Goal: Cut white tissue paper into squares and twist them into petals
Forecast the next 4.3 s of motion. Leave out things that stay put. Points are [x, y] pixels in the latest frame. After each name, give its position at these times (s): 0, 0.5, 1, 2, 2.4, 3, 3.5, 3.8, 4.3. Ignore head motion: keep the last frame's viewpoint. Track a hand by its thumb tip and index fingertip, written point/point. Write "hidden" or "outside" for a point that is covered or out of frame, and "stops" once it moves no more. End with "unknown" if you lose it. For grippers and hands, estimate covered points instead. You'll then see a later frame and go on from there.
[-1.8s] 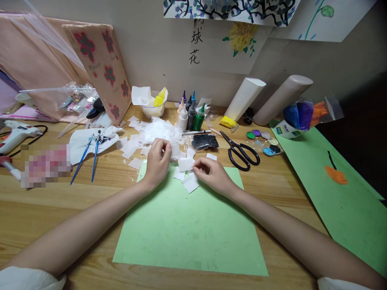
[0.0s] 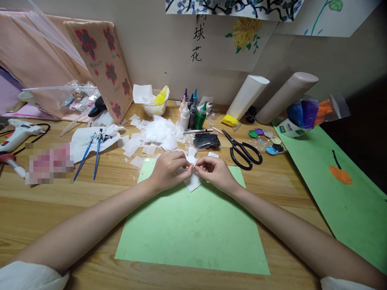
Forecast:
left hand: [192, 167]/[189, 169] [191, 161]/[188, 164] [191, 161]/[187, 158] [191, 164]/[189, 167] [192, 165]/[190, 167] [193, 166]/[193, 166] [190, 164]/[192, 164] [169, 147]/[171, 149] [182, 149]/[181, 152]
right hand: [194, 168]/[195, 169] [196, 162]/[195, 162] [197, 161]/[194, 165] [195, 164]/[192, 169] [195, 166]/[193, 169] [195, 165]/[193, 169] [194, 165]/[195, 169] [198, 161]/[200, 165] [196, 162]/[194, 162]

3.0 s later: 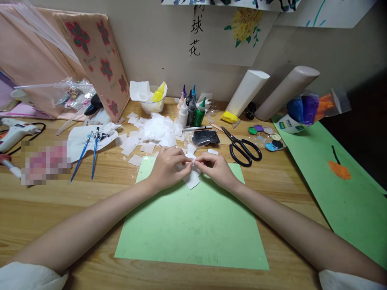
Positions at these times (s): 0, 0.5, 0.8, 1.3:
small white tissue paper square: [192, 161] [192, 159] [189, 159] [188, 152]
left hand: [192, 164]/[192, 164] [189, 162]/[191, 162] [168, 145]/[170, 147] [180, 147]/[180, 150]

